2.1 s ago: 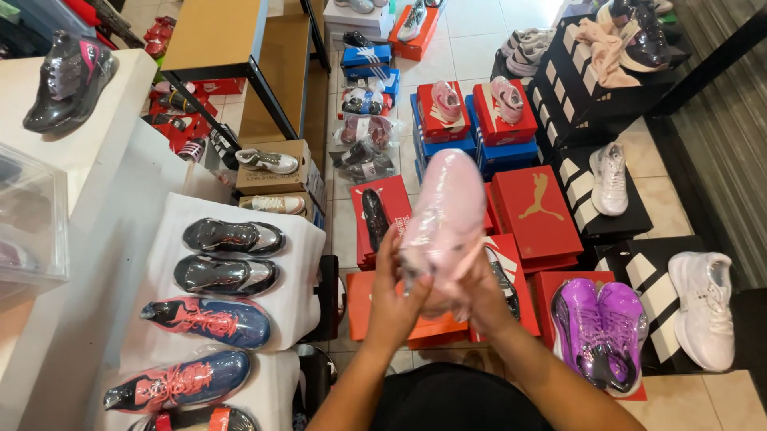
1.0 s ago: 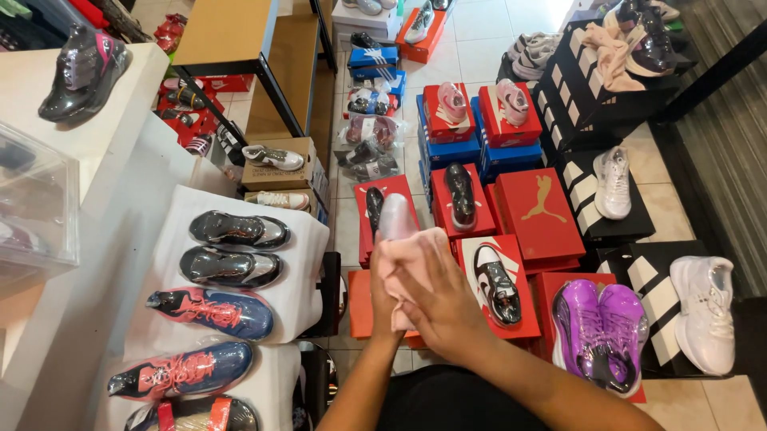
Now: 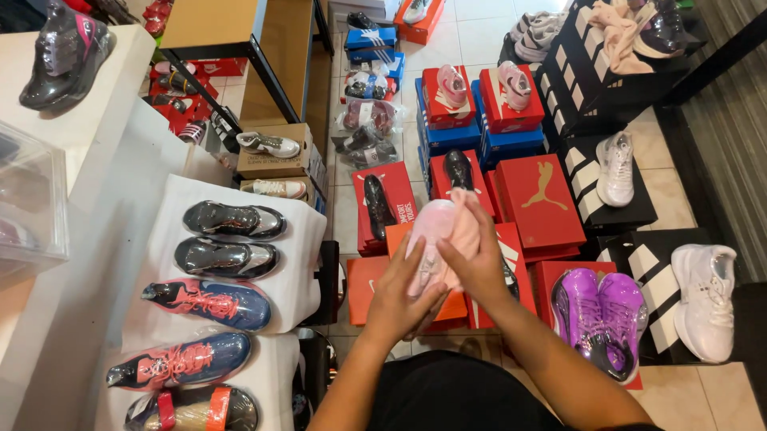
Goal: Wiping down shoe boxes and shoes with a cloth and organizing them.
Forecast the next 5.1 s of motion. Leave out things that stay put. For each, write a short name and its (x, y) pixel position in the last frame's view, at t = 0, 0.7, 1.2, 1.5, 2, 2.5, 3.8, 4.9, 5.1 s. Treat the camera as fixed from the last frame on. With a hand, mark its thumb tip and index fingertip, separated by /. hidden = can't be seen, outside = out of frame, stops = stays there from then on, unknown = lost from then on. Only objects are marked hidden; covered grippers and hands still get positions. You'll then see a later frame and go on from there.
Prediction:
pink plastic-wrapped sneaker: (431, 245) (415, 230) (408, 223) (400, 225) (475, 260) (549, 202) hidden (549, 197) (549, 197)
pale pink cloth: (461, 237) (448, 253) (438, 274) (428, 258) (500, 282) (585, 253) (368, 310) (364, 297) (396, 299)
orange Nike shoe box: (367, 290) (367, 290) (367, 290) (367, 290) (367, 290) hidden (394, 297) (365, 353) (423, 287)
left hand: (446, 290)/(423, 237) (392, 249)/(363, 216) (408, 246)/(377, 227) (411, 255)/(382, 224) (460, 264)/(454, 250) (556, 213)/(528, 201) (371, 330)/(373, 328) (338, 384)/(333, 377) (378, 325)/(363, 321)
right hand: (439, 243)/(465, 202) (448, 273)/(451, 236) (421, 307)/(415, 294) (414, 258)/(427, 220) (497, 268)/(507, 255) (583, 244)/(596, 230) (366, 310)/(376, 294) (363, 321)/(351, 297) (384, 330)/(366, 317)

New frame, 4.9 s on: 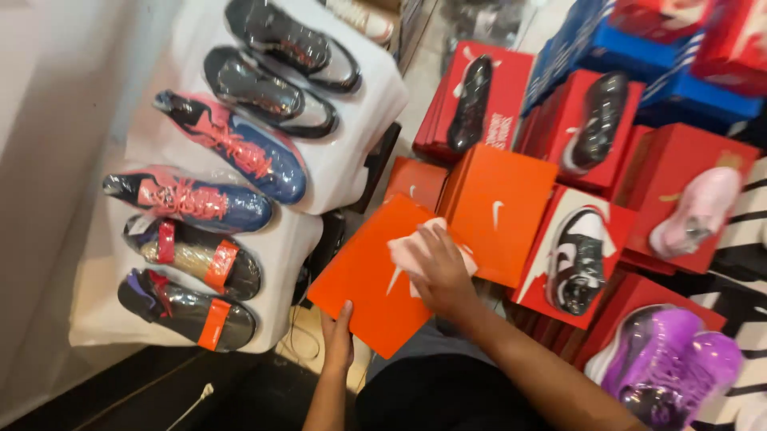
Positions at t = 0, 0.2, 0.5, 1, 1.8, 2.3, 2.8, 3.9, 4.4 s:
pale pink cloth: (425, 251) (462, 272) (505, 248) (449, 229) (521, 190) (499, 222) (554, 236) (532, 160) (520, 292)
orange Nike shoe box: (383, 277) (480, 243) (495, 241) (503, 237) (491, 240) (489, 234) (503, 234) (499, 222) (498, 222)
left hand: (349, 305)/(345, 292) (416, 268)/(400, 252) (457, 253)/(430, 247) (461, 264)/(435, 258) (451, 263)/(436, 258) (460, 265)/(432, 259) (497, 224)/(476, 187) (485, 220)/(465, 187) (475, 215)/(461, 185)
right hand: (411, 277)/(410, 245) (432, 300)/(418, 276) (484, 256)/(479, 230) (431, 250)/(425, 235) (493, 211)/(490, 185) (489, 249)/(483, 227) (548, 223)/(584, 210) (493, 153)/(497, 148) (517, 280)/(540, 304)

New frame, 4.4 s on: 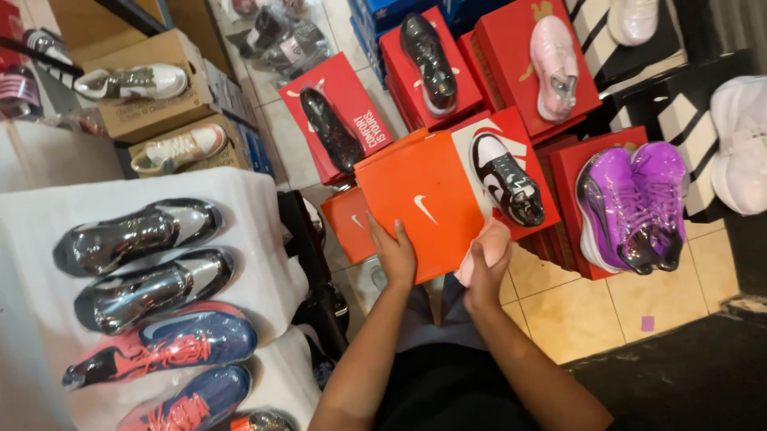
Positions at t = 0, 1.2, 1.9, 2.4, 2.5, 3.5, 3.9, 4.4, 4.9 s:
pale pink cloth: (485, 247) (390, 262) (524, 180) (534, 202) (526, 192) (375, 291) (412, 284) (424, 307) (501, 181)
orange Nike shoe box: (423, 207) (421, 198) (459, 191) (450, 197) (446, 202) (437, 212) (437, 201) (437, 215) (485, 98)
left hand: (399, 222)/(368, 209) (376, 233)/(371, 228) (547, 206)/(546, 165) (559, 230)/(569, 190) (549, 224)/(556, 188) (358, 261)/(380, 271) (419, 246)/(404, 246) (448, 267)/(413, 254) (525, 136)/(486, 138)
right hand: (474, 241)/(509, 240) (452, 216)/(465, 177) (565, 183)/(550, 164) (569, 184)/(546, 172) (566, 189)/(542, 176) (448, 241)/(453, 197) (444, 226)/(471, 188) (474, 235)/(476, 206) (564, 75)/(586, 47)

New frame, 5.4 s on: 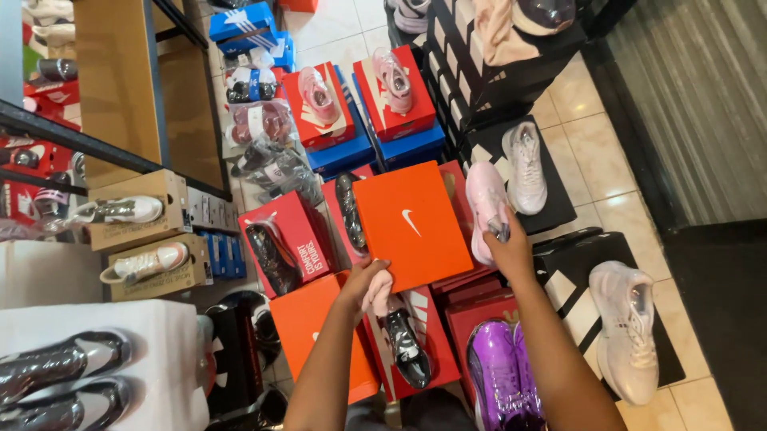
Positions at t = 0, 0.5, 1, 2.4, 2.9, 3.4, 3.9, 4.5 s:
pink plastic-wrapped sneaker: (488, 211) (449, 199) (459, 194) stops
pale pink cloth: (378, 292) (429, 280) (295, 393) hidden (267, 401) outside (297, 398) (297, 324)
orange Nike shoe box: (411, 224) (460, 217) (479, 203) stops
orange Nike shoe box: (278, 348) (278, 348) (278, 348) hidden (285, 417) outside (317, 356) (320, 357)
left hand: (397, 259)/(383, 258) (427, 249)/(416, 245) (261, 376)/(282, 358) (313, 368)/(313, 375) outside outside (301, 414)/(290, 418) (291, 404)/(270, 385)
right hand: (481, 228)/(502, 204) (444, 229)/(465, 197) (292, 411)/(300, 348) (293, 328)/(293, 317) (272, 397)/(268, 397) outside outside/(301, 417) (283, 365)/(272, 338)

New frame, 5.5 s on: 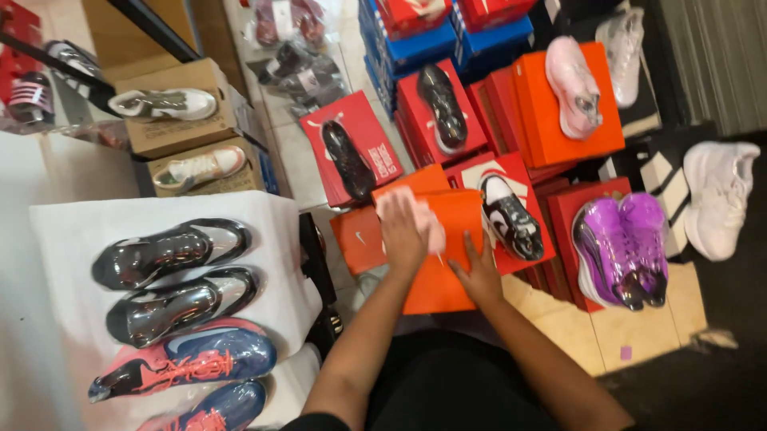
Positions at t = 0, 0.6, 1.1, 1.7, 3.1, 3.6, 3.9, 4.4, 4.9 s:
pale pink cloth: (411, 218) (410, 244) (451, 249) (432, 210) (491, 255) (494, 282) (496, 300) (443, 312) (458, 344)
orange Nike shoe box: (434, 253) (438, 258) (447, 260) (439, 258) (452, 252) stops
left hand: (428, 229)/(406, 203) (413, 253)/(397, 229) (422, 239)/(420, 217) (416, 228)/(386, 215) (409, 224)/(395, 211) (422, 222)/(391, 214) stops
right hand: (451, 267)/(467, 236) (454, 269)/(469, 238) (472, 269)/(496, 221) (427, 206)/(435, 192) (479, 249)/(489, 244) (482, 272)/(493, 260) (522, 284)/(511, 292) (465, 293)/(454, 298) (459, 330)/(460, 329)

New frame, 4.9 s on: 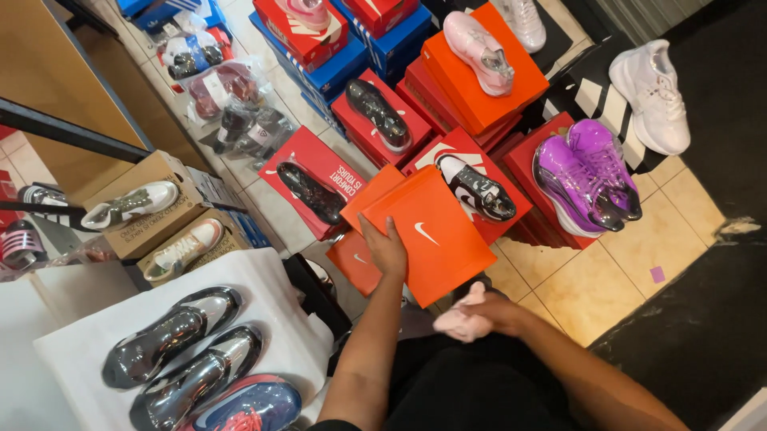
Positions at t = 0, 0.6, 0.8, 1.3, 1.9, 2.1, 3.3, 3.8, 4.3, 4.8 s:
pale pink cloth: (463, 316) (407, 272) (382, 264) (481, 185) (538, 210) (508, 193) (538, 206) (397, 327) (460, 310) (496, 366)
orange Nike shoe box: (427, 236) (424, 239) (427, 236) (459, 222) (467, 206) (466, 205) (473, 206) (434, 229) (433, 233) (456, 302)
left hand: (390, 220)/(359, 215) (403, 262)/(392, 242) (392, 259)/(376, 244) (500, 202)/(489, 186) (540, 238)/(550, 213) (517, 219)/(525, 200) (536, 214)/(541, 201) (397, 294)/(397, 297) (432, 274)/(431, 278) (460, 355)/(444, 354)
right hand: (458, 302)/(461, 302) (445, 245)/(436, 230) (456, 245)/(462, 203) (511, 242)/(497, 191) (568, 203)/(539, 168) (565, 202)/(534, 169) (572, 201)/(545, 166) (430, 218)/(424, 180) (423, 203)/(415, 172) (460, 276)/(426, 245)

